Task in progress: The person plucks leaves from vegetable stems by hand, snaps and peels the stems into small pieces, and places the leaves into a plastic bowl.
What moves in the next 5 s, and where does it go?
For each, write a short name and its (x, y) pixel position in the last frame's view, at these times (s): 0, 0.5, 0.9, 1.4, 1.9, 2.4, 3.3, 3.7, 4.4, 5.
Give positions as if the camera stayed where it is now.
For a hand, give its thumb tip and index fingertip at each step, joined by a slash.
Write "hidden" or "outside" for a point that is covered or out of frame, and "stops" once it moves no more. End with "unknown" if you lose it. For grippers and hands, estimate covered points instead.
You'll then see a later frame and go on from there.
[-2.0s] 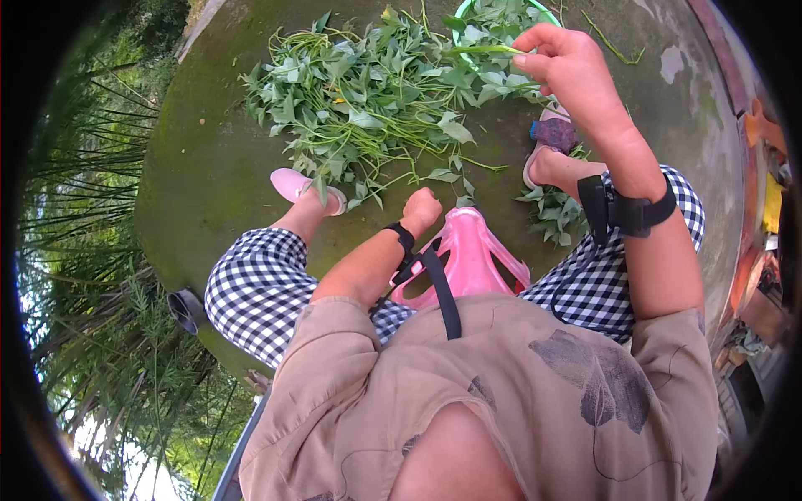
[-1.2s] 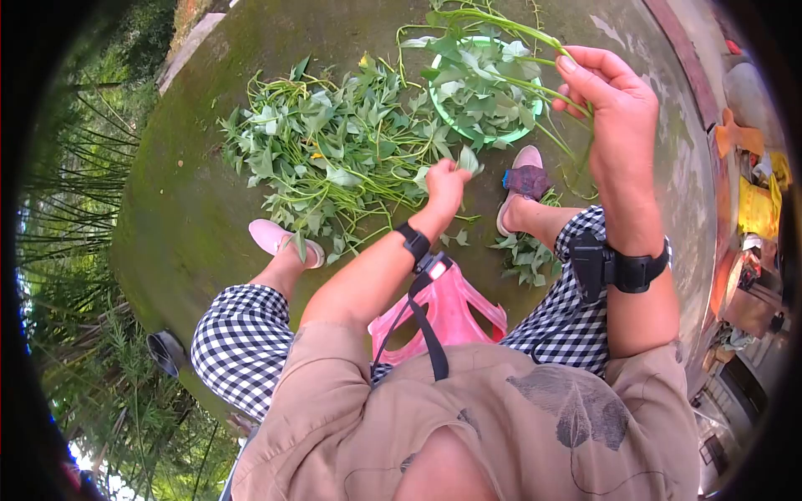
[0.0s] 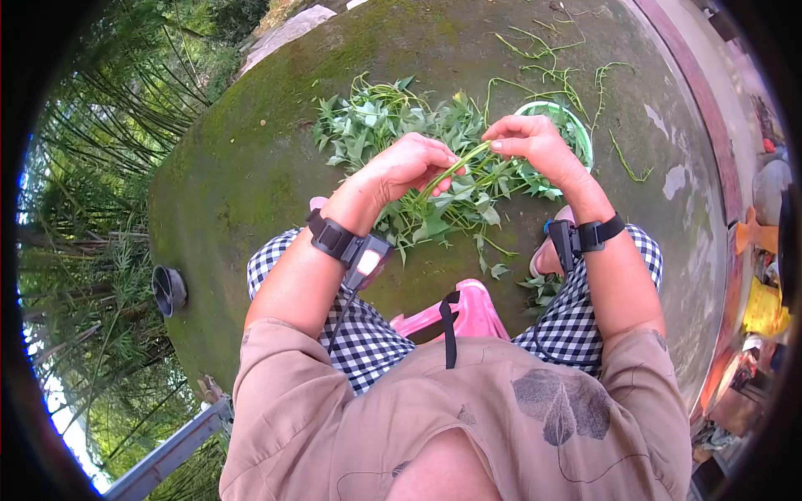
leafy green vegetable stem: (466, 159) (497, 176) (502, 180) (501, 182) (483, 170) (482, 149) (498, 150) (483, 153) (487, 150) (482, 144)
left hand: (454, 159)/(462, 168) (491, 172)/(491, 189) (500, 172)/(505, 187) (497, 175)/(497, 190) (476, 171)/(478, 178) (466, 154)/(476, 159) (345, 59)/(340, 48) (442, 157)/(447, 151) (458, 166)/(454, 169) (452, 155)/(455, 163)
right hand: (497, 147)/(490, 144) (516, 130)/(512, 139) (519, 156)/(518, 159) (519, 176)/(512, 171) (500, 171)/(500, 164) (507, 151)/(512, 147) (514, 157)/(522, 155) (502, 153)/(506, 152) (510, 146)/(514, 144) (503, 145)/(509, 144)

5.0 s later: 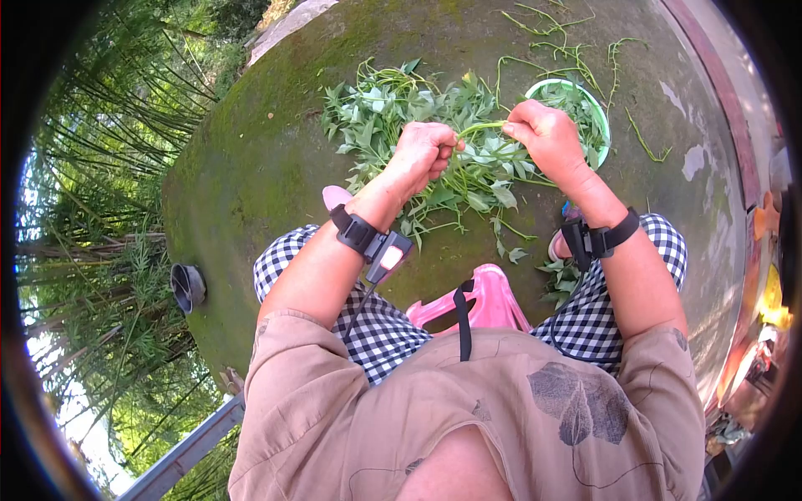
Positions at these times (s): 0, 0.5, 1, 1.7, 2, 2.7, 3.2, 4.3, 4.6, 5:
leafy green vegetable stem: (486, 127) (500, 132) (505, 175) (470, 166) (492, 160) (504, 152) (492, 139) (500, 135) (510, 137) (507, 140)
left hand: (455, 140)/(460, 148) (394, 102)/(402, 100) (400, 84)/(412, 80) (426, 74)/(439, 72) (359, 44)/(372, 39) (477, 149)/(481, 143) (467, 140)/(466, 141) (471, 137)/(476, 131) (469, 137)/(468, 140) (462, 138)/(462, 145)
right hand: (508, 127)/(515, 125) (530, 136)/(532, 131) (493, 149)/(484, 144) (445, 151)/(449, 158) (473, 151)/(483, 163) (501, 170)/(506, 171) (492, 160)/(495, 158) (499, 162)/(499, 155) (498, 154)/(503, 133) (495, 139)/(502, 117)

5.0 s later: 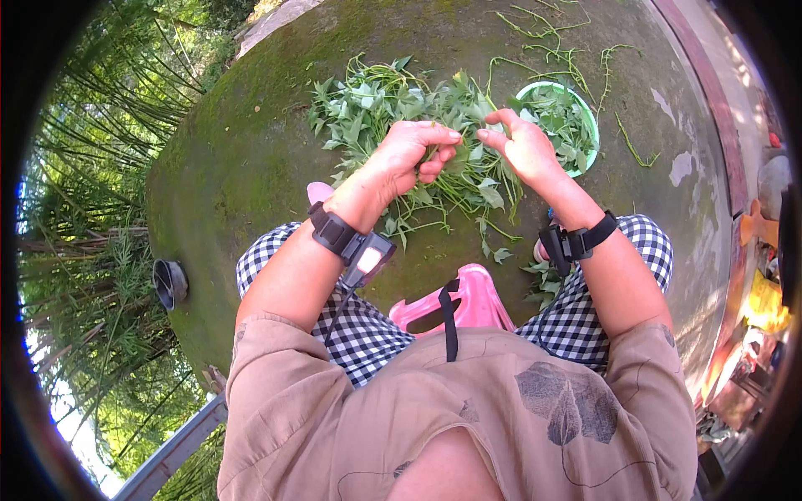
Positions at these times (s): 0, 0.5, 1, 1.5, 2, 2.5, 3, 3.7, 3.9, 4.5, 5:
leafy green vegetable stem: (499, 140) (471, 139) (471, 142) (469, 145) (520, 151) (541, 207) (546, 230) (541, 179) (534, 179) (463, 127) (459, 144)
left hand: (455, 136)/(454, 144) (451, 144)/(446, 151) (451, 147)/(445, 153) (452, 151)/(442, 160) (431, 234)/(445, 210) (513, 199)/(509, 195) (524, 101)/(533, 116) (488, 129)/(484, 120) (457, 175)/(459, 160) (434, 119)/(450, 131) (450, 139)/(458, 159)
right hand: (486, 139)/(494, 117) (462, 157)/(465, 147) (461, 154)/(462, 147) (462, 152)/(463, 147) (507, 119)/(507, 118) (527, 186)/(529, 187) (534, 237)/(526, 225) (539, 182)/(525, 170) (532, 160)/(514, 149) (496, 114)/(503, 111) (467, 133)/(469, 148)

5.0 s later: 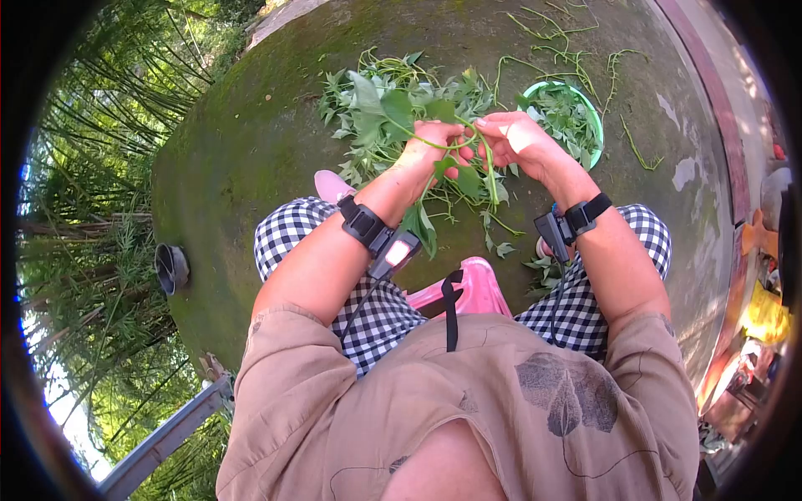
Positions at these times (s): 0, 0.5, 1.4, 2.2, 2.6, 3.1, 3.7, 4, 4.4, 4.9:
leafy green vegetable stem: (470, 132) (477, 127) (467, 92) (474, 94) (472, 100) (450, 103) (502, 123) (513, 150) (497, 154) (482, 135)
left hand: (461, 126)/(468, 146) (468, 126)/(462, 121) (432, 76)/(433, 86) (444, 98)/(446, 96) (439, 93)/(442, 94) (425, 97)/(430, 101) (338, 69)/(346, 70) (395, 81)/(403, 82) (422, 89)/(429, 88) (457, 146)/(458, 141)
right hand: (478, 121)/(479, 136) (486, 112)/(484, 116) (481, 107)/(487, 103) (487, 113)/(493, 110) (478, 119)/(483, 107) (460, 116)/(469, 115) (507, 119)/(515, 122) (506, 122)/(515, 117) (477, 131)/(470, 138) (486, 152)/(488, 149)

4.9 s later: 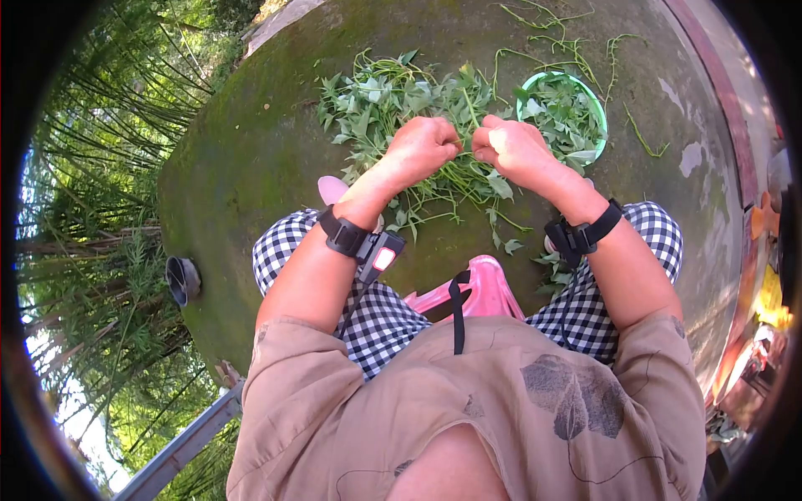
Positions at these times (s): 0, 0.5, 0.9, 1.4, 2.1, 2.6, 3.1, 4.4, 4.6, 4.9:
leafy green vegetable stem: (477, 135) (480, 129) (468, 126) (472, 145) (469, 138) (470, 135) (497, 146) (498, 154) (501, 153) (521, 148)
left hand: (452, 148)/(453, 142) (453, 145)/(450, 147) (442, 128)/(443, 133) (359, 90)/(367, 89) (451, 135)/(450, 137) (453, 138)/(455, 140) (449, 165)/(448, 160) (469, 135)/(471, 125) (459, 140)/(469, 135) (439, 125)/(453, 131)
right hand: (482, 153)/(484, 149) (484, 141)/(486, 140) (468, 144)/(470, 143) (473, 157)/(475, 154) (466, 161)/(467, 147) (460, 152)/(465, 146) (475, 113)/(476, 113) (474, 127)/(475, 130) (477, 130)/(474, 126) (502, 112)/(490, 106)

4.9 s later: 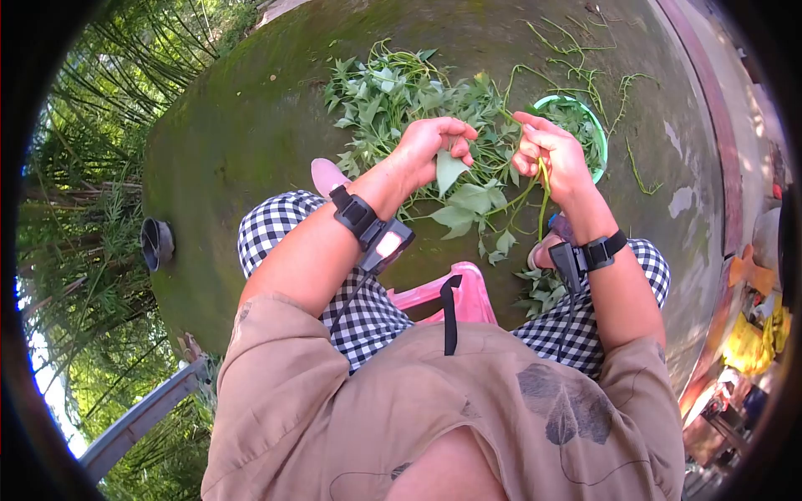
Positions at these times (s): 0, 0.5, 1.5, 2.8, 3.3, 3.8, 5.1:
leafy green vegetable stem: (536, 165) (507, 154) (492, 160) (515, 143) (536, 172) (520, 161) (521, 166)
left hand: (461, 127)/(473, 136) (488, 148)/(483, 153) (482, 159)/(481, 161) (386, 86)/(393, 86) (431, 96)/(437, 95) (452, 111)/(447, 102) (412, 81)/(419, 85)
right hand: (527, 127)/(514, 119) (503, 135)/(497, 130) (498, 166)/(501, 165) (512, 149)/(516, 155) (520, 147)/(514, 144) (499, 161)/(501, 165) (505, 174)/(508, 176)

